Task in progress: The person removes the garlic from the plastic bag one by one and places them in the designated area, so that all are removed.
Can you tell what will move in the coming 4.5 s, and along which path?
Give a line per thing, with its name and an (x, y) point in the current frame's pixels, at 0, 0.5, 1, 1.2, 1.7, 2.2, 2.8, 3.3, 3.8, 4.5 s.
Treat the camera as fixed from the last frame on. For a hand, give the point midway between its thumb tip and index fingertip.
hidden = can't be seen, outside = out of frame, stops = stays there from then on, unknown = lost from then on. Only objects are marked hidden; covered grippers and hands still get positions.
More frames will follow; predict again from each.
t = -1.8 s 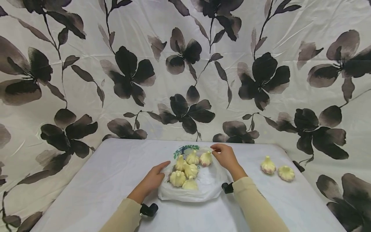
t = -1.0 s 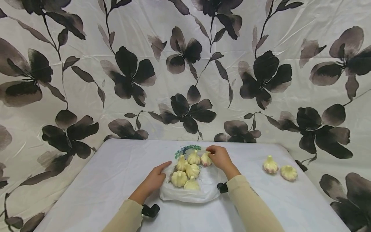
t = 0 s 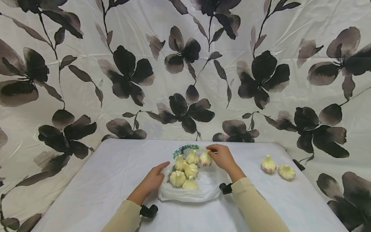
purple-streaked garlic bulb: (206, 159) (209, 158) (215, 158) (219, 159) (228, 161) (238, 165) (250, 168) (261, 171) (269, 174) (276, 175)
right hand: (202, 149) (206, 149) (212, 149) (216, 149) (225, 152) (234, 155) (246, 158) (256, 161) (264, 165) (272, 166)

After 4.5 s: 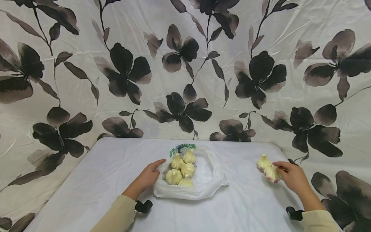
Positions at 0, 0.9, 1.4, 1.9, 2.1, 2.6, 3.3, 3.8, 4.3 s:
right hand: (268, 166) (272, 168) (272, 169) (268, 165) (264, 163) (249, 160) (228, 162) (216, 162) (204, 164)

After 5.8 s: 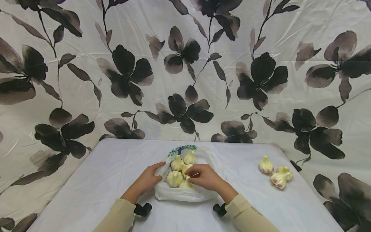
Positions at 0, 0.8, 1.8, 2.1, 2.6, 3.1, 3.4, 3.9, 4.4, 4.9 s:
pale garlic bulb: (187, 185) (186, 185) (190, 183) (192, 180) (199, 174) (210, 169) (217, 167) (226, 167) (234, 168) (241, 167)
right hand: (181, 176) (180, 179) (184, 172) (186, 169) (194, 163) (205, 159) (213, 157) (222, 157) (229, 157) (237, 157)

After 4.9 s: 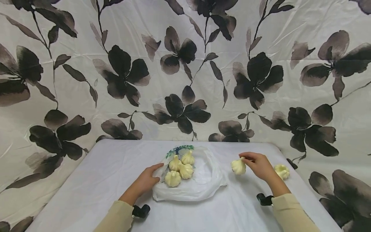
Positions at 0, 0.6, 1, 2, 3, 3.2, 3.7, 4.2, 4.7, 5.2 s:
pale garlic bulb: (238, 166) (249, 168) (256, 169) (260, 172) stops
right hand: (234, 156) (244, 158) (250, 160) (254, 164) (250, 161) (247, 160) (238, 157) (227, 156) (216, 155) (205, 156)

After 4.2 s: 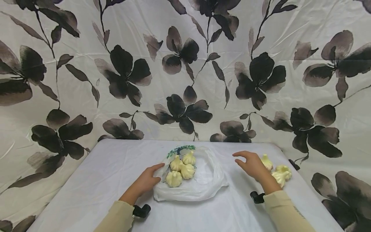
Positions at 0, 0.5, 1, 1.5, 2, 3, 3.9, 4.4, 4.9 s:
pale garlic bulb: (187, 171) (187, 171) (187, 171) (187, 171) (187, 171) (187, 171) (188, 172) (193, 168) (200, 165)
right hand: (228, 157) (217, 156) (207, 156) (198, 156) (191, 155) (175, 163) (178, 164) (184, 161) (193, 156)

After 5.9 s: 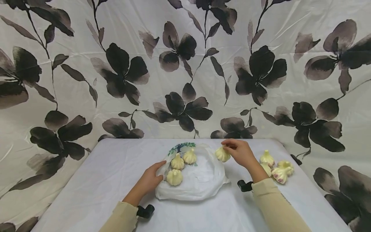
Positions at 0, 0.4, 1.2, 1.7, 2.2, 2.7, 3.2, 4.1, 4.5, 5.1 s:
pale garlic bulb: (223, 154) (231, 151) (243, 155) (248, 156) (252, 158) stops
right hand: (217, 145) (225, 144) (237, 145) (243, 148) (246, 149) (247, 150) (246, 151) (237, 150) (225, 154) (205, 157)

